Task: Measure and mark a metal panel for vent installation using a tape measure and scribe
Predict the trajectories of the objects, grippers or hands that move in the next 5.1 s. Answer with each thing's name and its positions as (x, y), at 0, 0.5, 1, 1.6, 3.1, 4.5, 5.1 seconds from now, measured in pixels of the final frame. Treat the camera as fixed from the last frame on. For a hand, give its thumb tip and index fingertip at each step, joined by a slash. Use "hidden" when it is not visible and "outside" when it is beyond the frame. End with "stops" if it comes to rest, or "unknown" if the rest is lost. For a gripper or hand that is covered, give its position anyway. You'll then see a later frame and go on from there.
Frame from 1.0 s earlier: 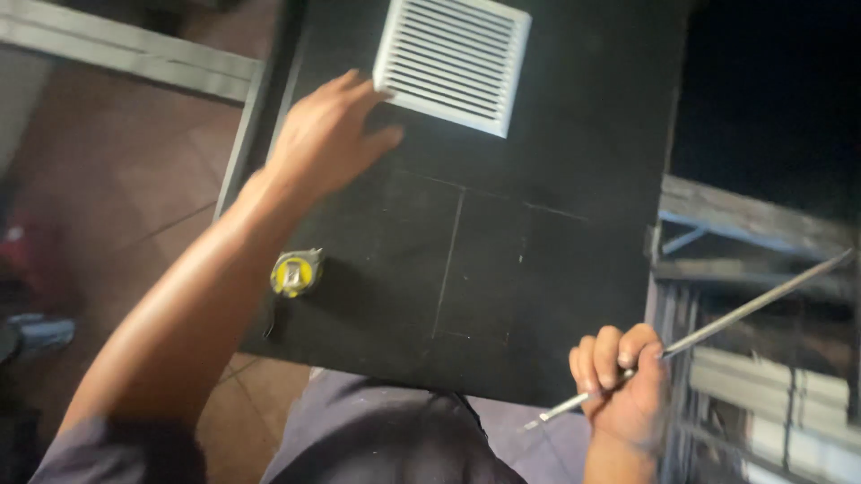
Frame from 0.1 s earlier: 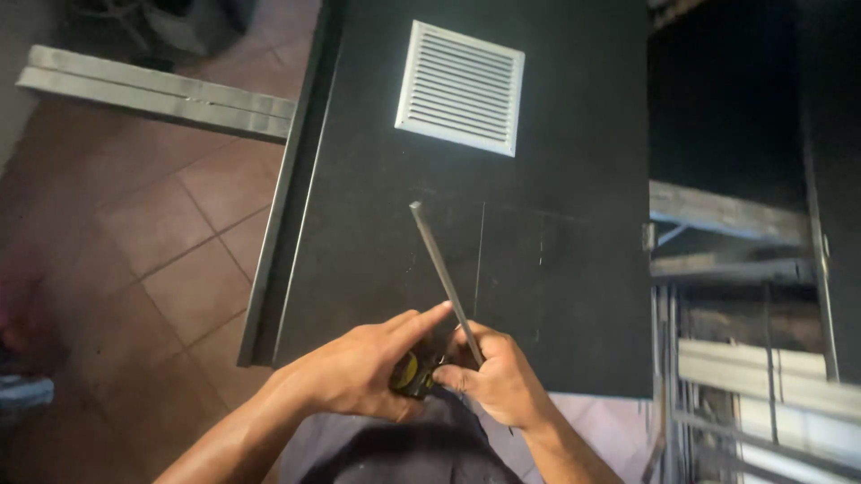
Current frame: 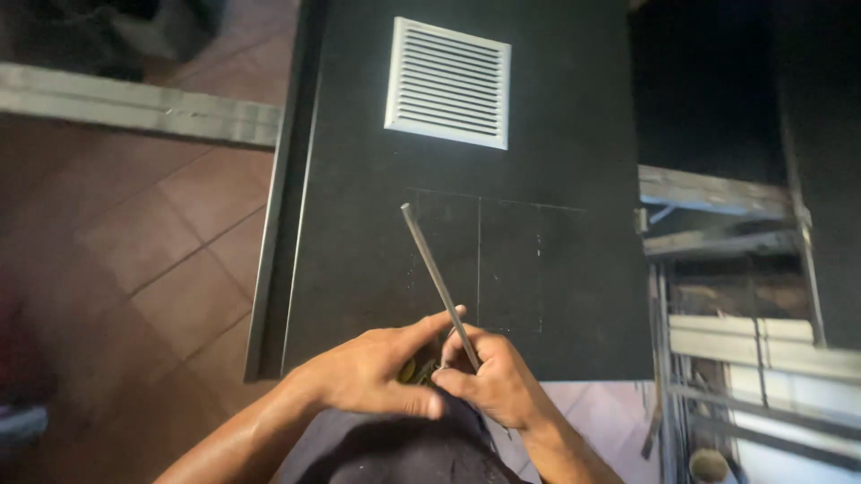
yellow and black tape measure: (421, 367) (214, 351) (415, 276) (411, 232) (490, 261) (436, 231) (477, 238)
long pointed metal scribe: (457, 317) (765, 278) (697, 233) (629, 230) (605, 264) (604, 234) (560, 237)
left hand: (437, 401)/(458, 309) (265, 327)/(257, 350) (463, 247)/(453, 261) (439, 205)/(427, 218) (535, 230)/(515, 246) (475, 209)/(467, 224) (503, 210)/(496, 226)
right hand: (437, 375)/(454, 365) (715, 287)/(715, 282) (678, 273)/(665, 253) (601, 213)/(611, 210) (571, 246)/(569, 232) (576, 227)/(576, 217) (545, 226)/(551, 220)

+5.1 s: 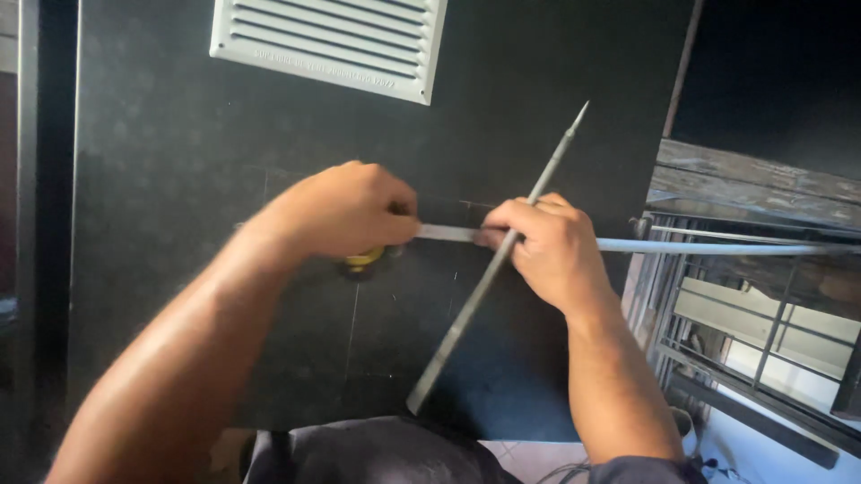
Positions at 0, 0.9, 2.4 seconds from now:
yellow and black tape measure: (361, 255) (255, 241) hidden
long pointed metal scribe: (502, 255) (577, 261) (543, 204)
left hand: (397, 224)/(390, 242) (322, 206)/(303, 236) (372, 195)/(343, 200)
right hand: (486, 233)/(494, 228) (544, 246)/(553, 242) (493, 210)/(511, 210)

